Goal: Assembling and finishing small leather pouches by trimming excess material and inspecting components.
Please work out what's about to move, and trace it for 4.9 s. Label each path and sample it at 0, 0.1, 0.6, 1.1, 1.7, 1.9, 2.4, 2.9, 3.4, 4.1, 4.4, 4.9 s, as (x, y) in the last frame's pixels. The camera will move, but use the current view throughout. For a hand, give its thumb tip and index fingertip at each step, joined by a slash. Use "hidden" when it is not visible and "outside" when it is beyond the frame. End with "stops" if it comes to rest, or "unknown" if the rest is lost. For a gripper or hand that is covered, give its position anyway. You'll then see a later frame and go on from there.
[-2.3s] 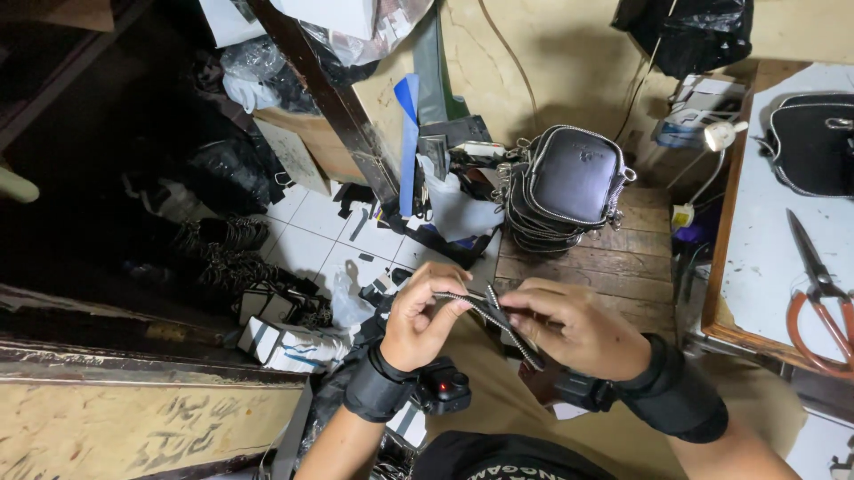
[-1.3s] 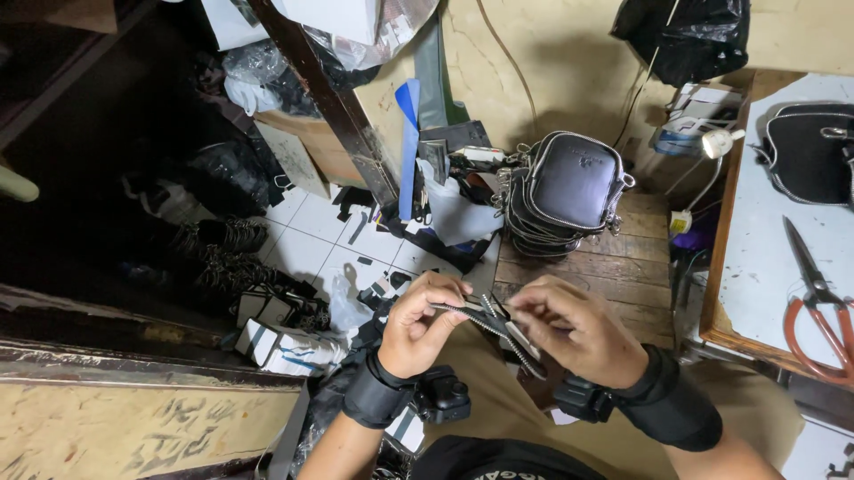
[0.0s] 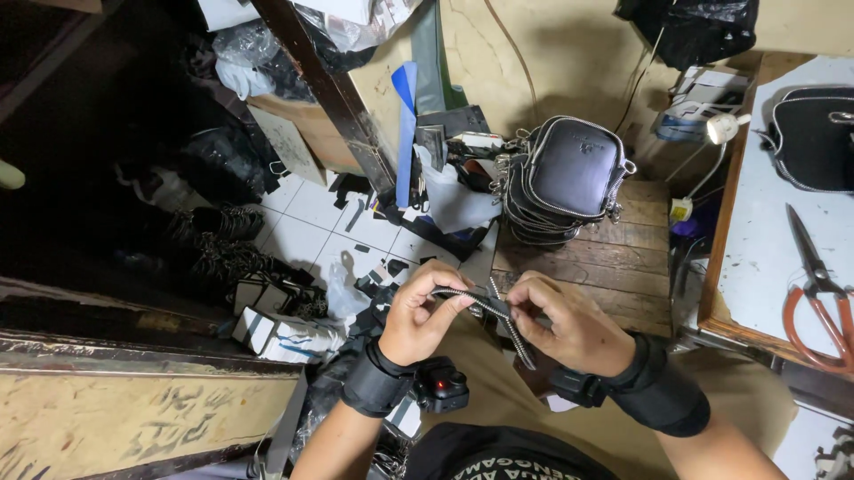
black zippered pouch panel: (494, 311) (496, 311) (506, 323) (508, 327) (509, 325) (509, 321) (498, 309) (517, 331) (515, 333) (517, 337) (517, 338) (524, 334)
left hand: (472, 296)/(465, 290) (470, 296)/(464, 291) (482, 311)/(480, 305) (484, 311)/(481, 305) (484, 310)/(478, 302) (482, 308)/(476, 301) (488, 307)/(498, 303) (485, 310)/(494, 315) stops
right hand: (515, 312)/(510, 307) (517, 309)/(513, 303) (507, 308)/(491, 302) (502, 309)/(495, 302) (506, 305)/(499, 307) (520, 294)/(509, 293) (512, 311)/(515, 311) (510, 311)/(500, 305) (512, 312)/(504, 314) (520, 306)/(513, 307) (510, 315)/(511, 319) (517, 311)/(516, 312)

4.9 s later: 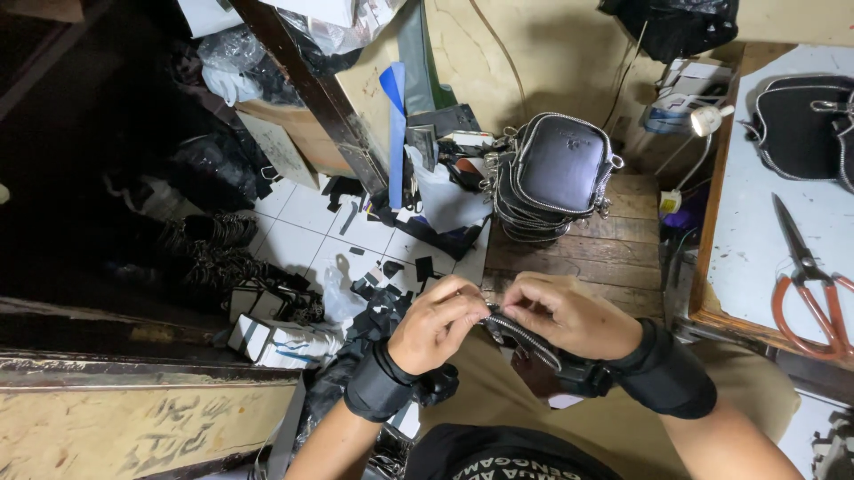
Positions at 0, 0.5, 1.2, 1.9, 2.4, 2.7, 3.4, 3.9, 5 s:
black zippered pouch panel: (515, 332) (534, 321) (733, 187) outside stops
black pouch panel with white lining and strap: (563, 163) (563, 163) (563, 163) (563, 163) (561, 166) (573, 163) (510, 278) (496, 287) (499, 298)
left hand: (477, 309)/(487, 315) (506, 284)/(510, 277) (495, 276)/(497, 259) (502, 278)/(503, 271) (479, 279)/(481, 272) (474, 278)/(474, 271) (482, 267)/(481, 249) (461, 259)/(470, 254) (465, 275)/(467, 268)
right hand: (507, 309)/(506, 310) (575, 299)/(573, 287) (842, 208)/outside (729, 206)/(735, 194) (559, 220)/(567, 206) (596, 202)/(595, 193) (579, 248)/(588, 237) (557, 258)/(563, 245) (549, 280)/(537, 273)

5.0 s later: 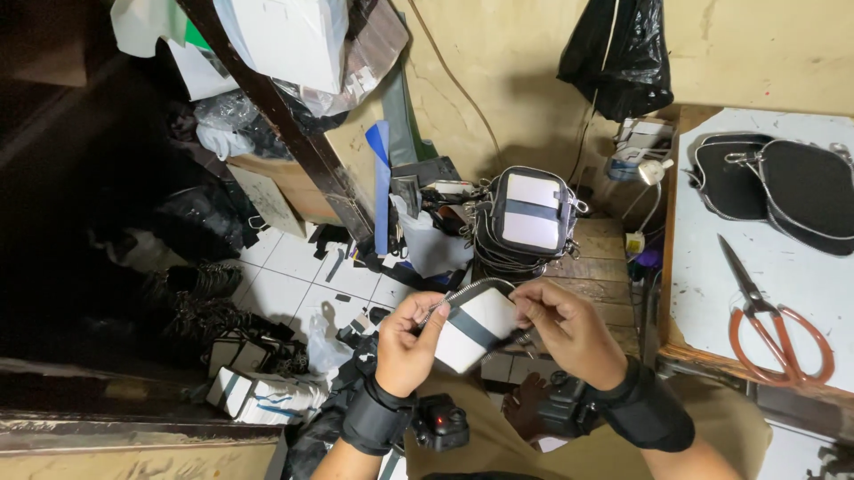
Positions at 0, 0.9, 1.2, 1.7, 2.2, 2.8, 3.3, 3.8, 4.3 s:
black pouch panel with white lining and strap: (474, 327) (475, 341) (474, 346) (476, 347) (476, 349) (468, 340) (471, 345) (471, 335) (470, 331)
left hand: (444, 308)/(446, 301) (458, 313)/(460, 308) (462, 317)/(463, 310) (464, 318)/(467, 311) (463, 315)/(466, 309) (456, 310)/(459, 302) (454, 307)/(459, 302) (459, 305)/(461, 299) (460, 302)/(463, 297)
right hand: (521, 309)/(510, 303) (515, 293)/(507, 284) (509, 294)/(511, 290) (511, 292)/(509, 290) (511, 290)/(509, 290) (504, 291)/(500, 286) (505, 292)/(505, 289) stops

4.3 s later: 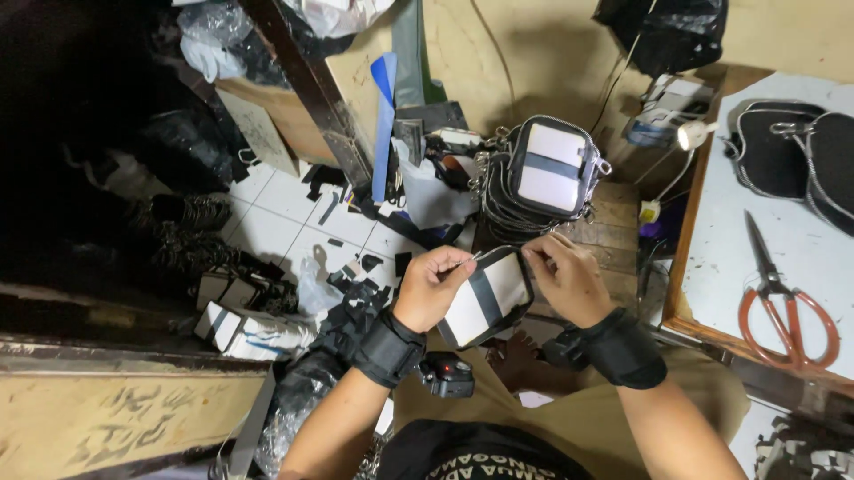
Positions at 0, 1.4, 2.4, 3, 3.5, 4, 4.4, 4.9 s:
black pouch panel with white lining and strap: (484, 296) (488, 303) (499, 290) (492, 299) (491, 301) (493, 298) (501, 292) (501, 292)
left hand: (473, 264)/(477, 259) (473, 265)/(475, 259) (465, 265)/(469, 263) (475, 270)/(481, 275) stops
right hand: (525, 255)/(525, 254) (544, 250)/(543, 250) (540, 255)/(546, 237) (494, 275)/(489, 271) (492, 277)/(490, 273) (515, 268)/(514, 268) (484, 291)/(496, 276) (500, 278)/(500, 267)

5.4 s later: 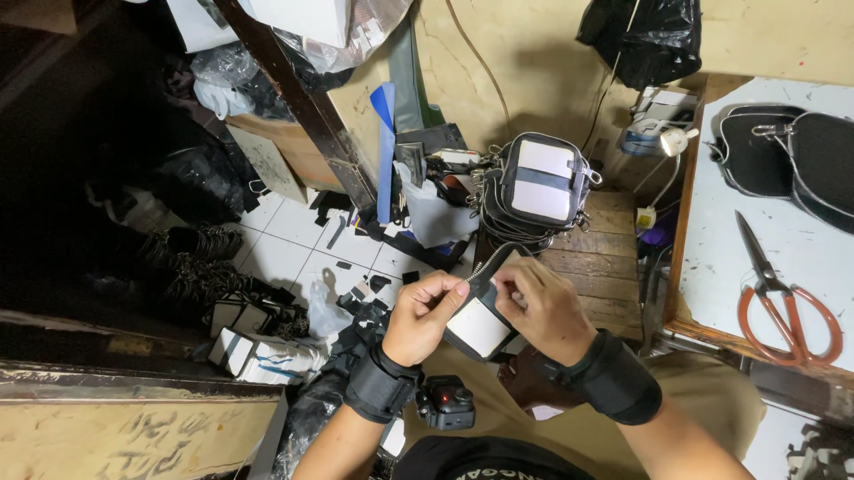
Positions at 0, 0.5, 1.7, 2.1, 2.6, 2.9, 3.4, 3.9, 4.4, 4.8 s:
black pouch panel with white lining and strap: (488, 304) (485, 306) (483, 307) (482, 313) (485, 313) (487, 313) (484, 328) (475, 334) (473, 322) (467, 301)
left hand: (467, 283)/(473, 292) (467, 285)/(473, 294) (460, 282)/(467, 293) (466, 285)/(471, 295) (469, 287)/(475, 296) (462, 286)/(472, 293) (456, 298)/(467, 305) (449, 304)/(458, 310) (445, 292)/(455, 301) (444, 283)/(452, 290)
right hand: (497, 282)/(497, 279) (489, 285)/(487, 281) (496, 278)/(499, 281) (490, 283)/(490, 291) (494, 282)/(489, 288) (501, 283)/(500, 285) (499, 289)/(498, 284) (482, 298)/(483, 291) (482, 286)/(482, 285) (466, 296)/(464, 298)

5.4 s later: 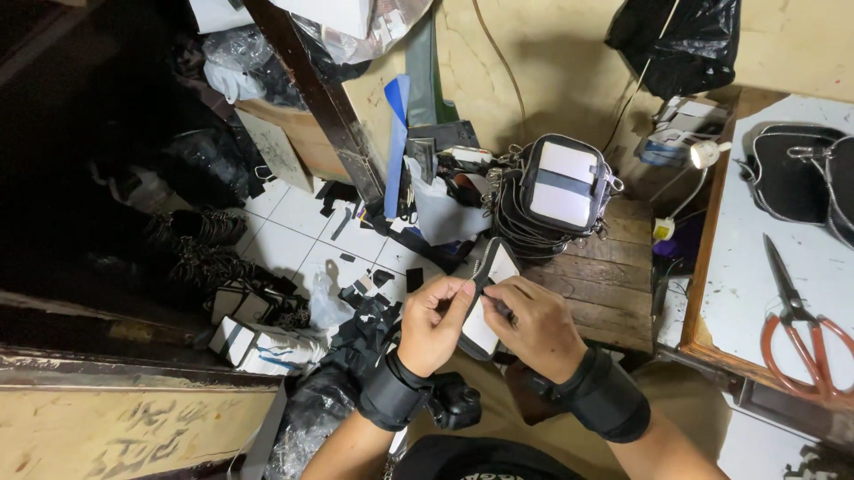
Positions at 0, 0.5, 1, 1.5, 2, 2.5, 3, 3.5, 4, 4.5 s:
left hand: (470, 284)/(475, 292) (469, 281)/(473, 291) (476, 286)/(481, 294) (473, 285)/(478, 293) (474, 284)/(479, 294) (471, 285)/(477, 294) (468, 282)/(472, 294) (467, 283)/(471, 292) (440, 275)/(446, 283) (441, 271)/(445, 275)
right hand: (486, 297)/(486, 297) (495, 297)/(496, 290) (493, 292)/(495, 293) (488, 296)/(494, 293) (493, 298)/(493, 302) (487, 299)/(480, 295) (483, 301)/(479, 299) (490, 296)/(490, 296) (521, 283)/(533, 257) (525, 281)/(530, 260)

